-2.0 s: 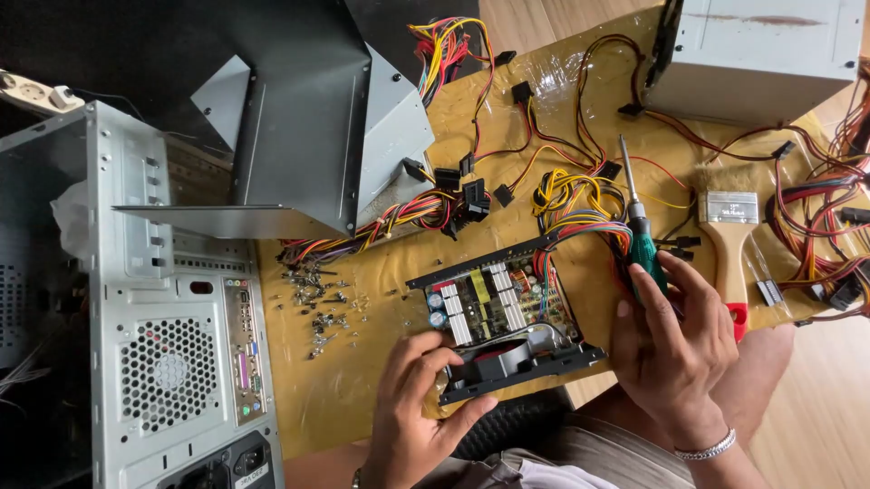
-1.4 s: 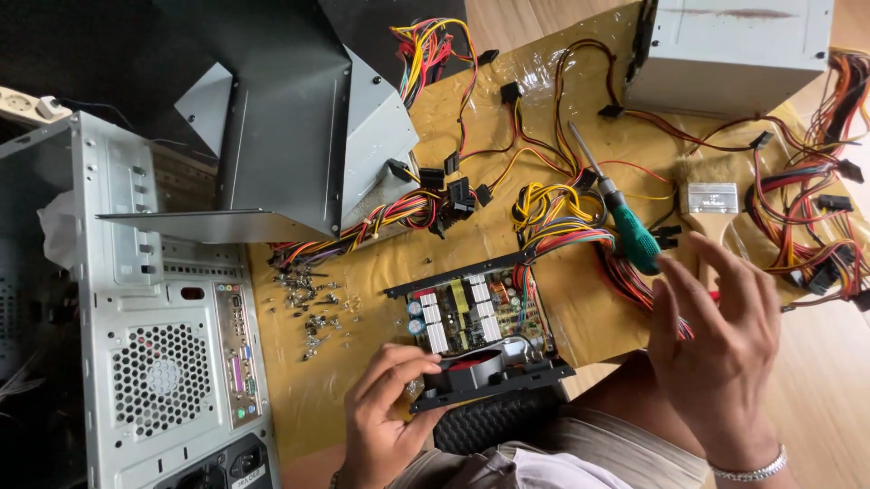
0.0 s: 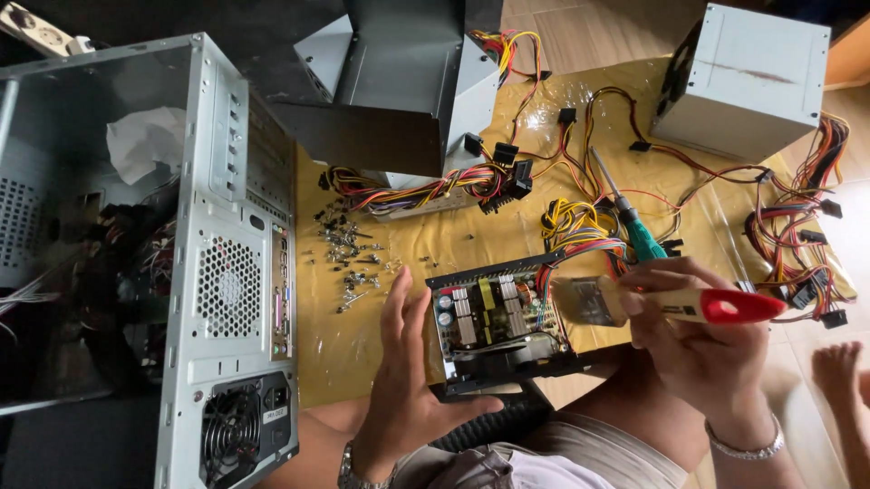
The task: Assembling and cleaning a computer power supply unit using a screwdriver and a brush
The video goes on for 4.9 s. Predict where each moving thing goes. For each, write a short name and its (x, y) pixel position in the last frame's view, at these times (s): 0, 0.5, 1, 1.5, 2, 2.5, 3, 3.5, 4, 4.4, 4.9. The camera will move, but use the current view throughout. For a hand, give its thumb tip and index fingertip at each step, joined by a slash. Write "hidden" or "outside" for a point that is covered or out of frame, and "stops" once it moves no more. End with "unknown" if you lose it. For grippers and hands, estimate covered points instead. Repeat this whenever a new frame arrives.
wooden paintbrush with red tip: (666, 304) (605, 307) (598, 306) (589, 285) (657, 277) (635, 298) (598, 301) (591, 304) (596, 310) (518, 323) (511, 326)
left hand: (499, 406)/(428, 291) (506, 391)/(456, 300) (503, 383)/(464, 298) (503, 382)/(461, 296) (502, 383)/(464, 293) (502, 378)/(466, 296) (505, 382)/(465, 294) (507, 382)/(475, 313) (479, 393)/(486, 353) (462, 358)/(483, 355) (467, 364)/(478, 352)
right hand: (633, 293)/(627, 286) (591, 315)/(557, 296) (568, 312)/(575, 316) (552, 289)/(550, 284) (631, 272)/(625, 272) (615, 297)/(614, 288) (570, 291)/(591, 301) (559, 303)/(595, 319) (567, 309)/(595, 322) (485, 324)/(503, 327) (491, 315)/(502, 325)

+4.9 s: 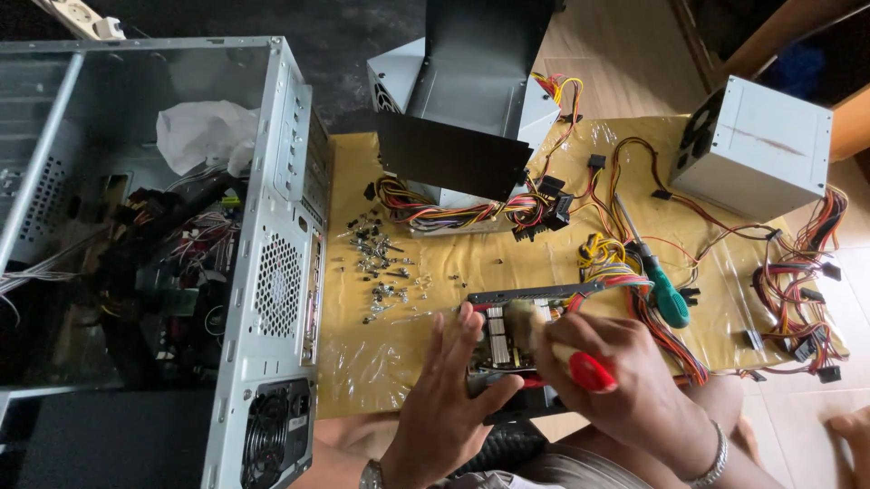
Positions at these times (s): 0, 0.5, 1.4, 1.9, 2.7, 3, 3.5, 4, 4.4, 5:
green-handled screwdriver: (650, 264) (650, 264) (650, 264) (650, 264) (650, 264) (650, 264) (650, 264) (650, 264) (650, 264) (728, 293)
wooden paintbrush with red tip: (560, 350) (589, 348) (738, 437) (769, 455) (766, 404) (745, 393) (725, 357) (727, 284) (716, 274) (716, 274)
open power supply with exposed circuit board: (530, 350) (529, 345) (610, 376) (658, 376) (631, 379) (606, 375) (566, 354) (529, 344) (529, 338) (557, 332)
left hand: (492, 386)/(522, 374) (513, 404)/(515, 363) (626, 412)/(577, 306) (651, 413)/(678, 340) (604, 420)/(601, 332) (585, 420)/(597, 373) (539, 400)/(555, 357) (517, 402)/(494, 335) (518, 394)/(487, 319) (539, 402)/(475, 309)
right hand: (538, 338)/(549, 349) (559, 351)/(557, 340) (724, 459)/(710, 405) (756, 429)/(750, 432) (743, 409)/(727, 375) (720, 400)/(711, 370) (719, 359)/(710, 333) (731, 302)/(740, 270) (735, 326)/(731, 275) (808, 346)/(798, 318)

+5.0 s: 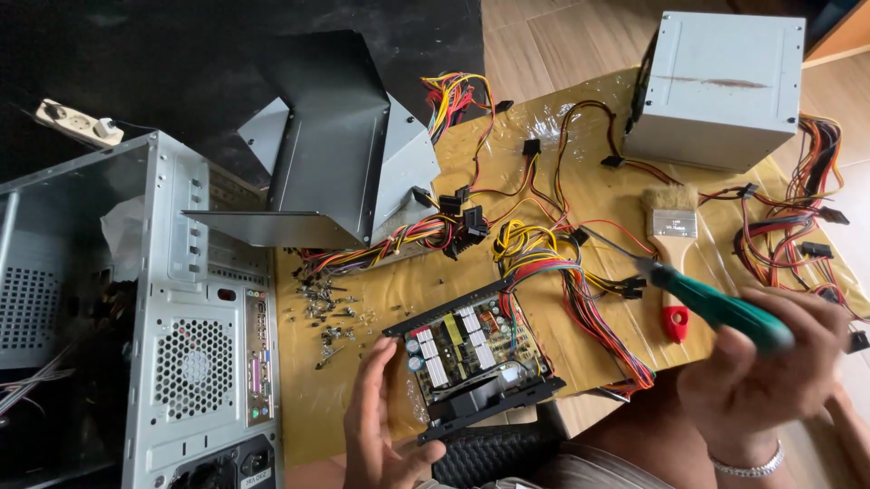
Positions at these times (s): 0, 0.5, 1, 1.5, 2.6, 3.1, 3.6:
green-handled screwdriver: (673, 283) (662, 386) (562, 353) (565, 351) (670, 342) (695, 377) (715, 403)
open power supply with exposed circuit board: (472, 361) (475, 363) (473, 365) (478, 366) (502, 353) stops
small silver screw: hidden hidden hidden hidden hidden (397, 327) (417, 421)
left hand: (439, 447)/(394, 348) (469, 435)/(403, 346) (443, 401)/(400, 344) (448, 408)/(401, 345) (458, 446)/(406, 345) (399, 336)/(391, 327) (409, 426)/(418, 421)
right hand: (750, 344)/(750, 305) (621, 406)/(639, 353) (551, 364)/(542, 333) (553, 365)/(548, 336) (644, 366)/(647, 320) unknown

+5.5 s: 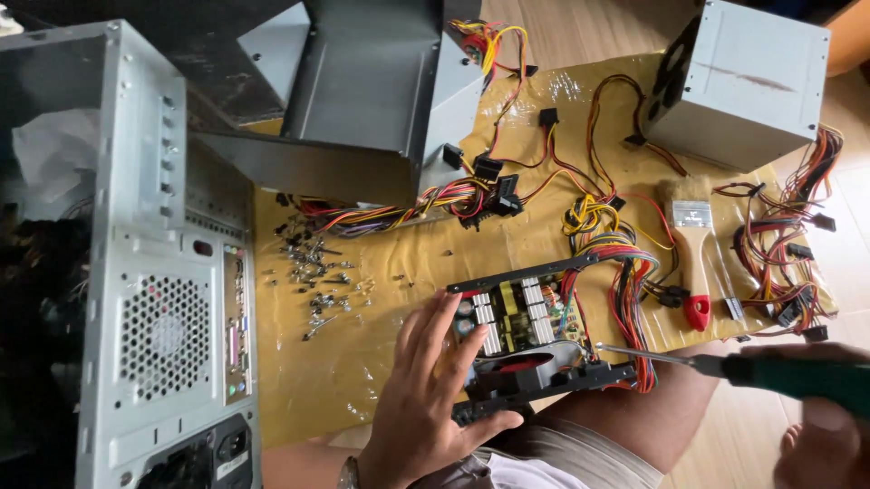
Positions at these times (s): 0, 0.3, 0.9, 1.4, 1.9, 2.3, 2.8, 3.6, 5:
green-handled screwdriver: (741, 368) (719, 355) (691, 347) (678, 340) (665, 342) (658, 328) (664, 328) (676, 336) (672, 324)
small silver screw: (598, 346) (592, 334) (590, 320) (584, 315) (576, 316) (571, 311) (573, 314) (576, 314) (582, 312)
left hand: (521, 417)/(486, 328) (513, 408)/(489, 328) (511, 400)/(488, 322) (508, 398)/(488, 325) (486, 374)/(484, 330) (488, 383)/(483, 330) (482, 390)/(484, 336) (491, 403)/(486, 336) (501, 399)/(488, 339)
right hand: (806, 373)/(774, 355) (756, 371)/(858, 329) (723, 378)/(814, 320) (711, 379)/(776, 318) (726, 396)/(766, 330) (711, 385)/(754, 317) (737, 378)/(768, 312) (725, 362)/(783, 320) (703, 375)/(750, 297)

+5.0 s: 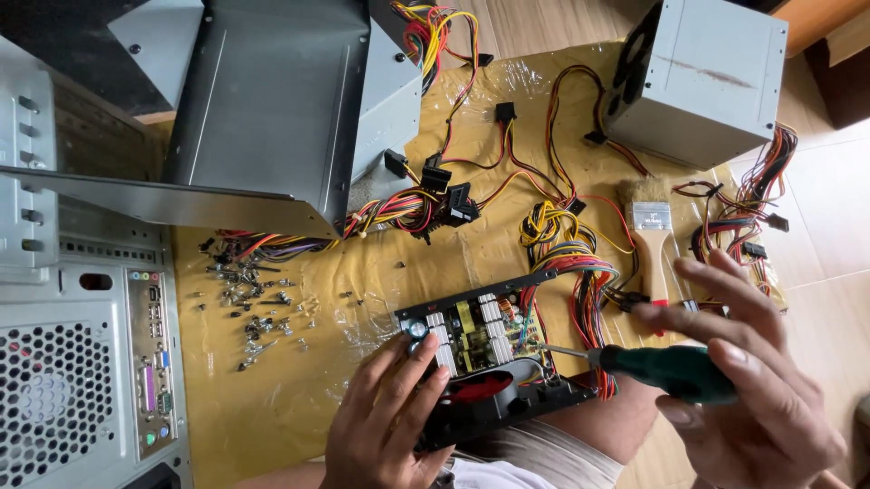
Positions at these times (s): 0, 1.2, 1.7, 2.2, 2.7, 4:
green-handled screwdriver: (636, 361) (630, 361) (633, 364) (631, 359) (630, 359) (621, 376)
small silver screw: (541, 346) (546, 352) (548, 350) (548, 353) (525, 368) hidden
left hand: (458, 435)/(442, 369) (460, 434)/(443, 373) (463, 432)/(445, 372) (461, 432)/(444, 372) (453, 423)/(437, 380) (358, 338)/(352, 314)
right hand: (667, 415)/(720, 339) (674, 407)/(712, 339) (656, 398)/(722, 345) (647, 393)/(712, 340) (661, 367)/(749, 300) (632, 377)/(682, 340)

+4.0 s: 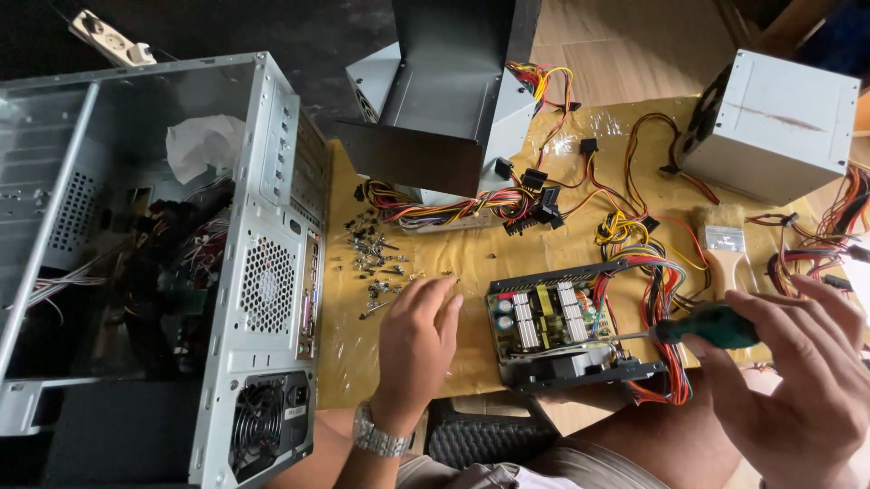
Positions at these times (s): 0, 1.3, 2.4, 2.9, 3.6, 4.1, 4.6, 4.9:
green-handled screwdriver: (680, 330) (734, 386) (693, 386) (670, 386) (674, 382) (786, 346) (752, 280) (721, 273)
small silver screw: (455, 281) (509, 349) (508, 352) (487, 357) (491, 367) (603, 317) (658, 274) (647, 268)
left hand: (457, 299)/(454, 280) (489, 343)/(498, 327) (500, 357)/(507, 349) (482, 357)/(491, 358) (489, 372)/(489, 362) (483, 379)/(473, 326) (582, 388)/(524, 301) (576, 379)/(531, 301)
right hand: (689, 331)/(734, 299) (852, 421)/(823, 364) (800, 426)/(852, 385) (755, 422)/(817, 387) (762, 409)/(801, 371) (860, 367)/outside (754, 296)/(850, 259) (711, 289)/(786, 248)

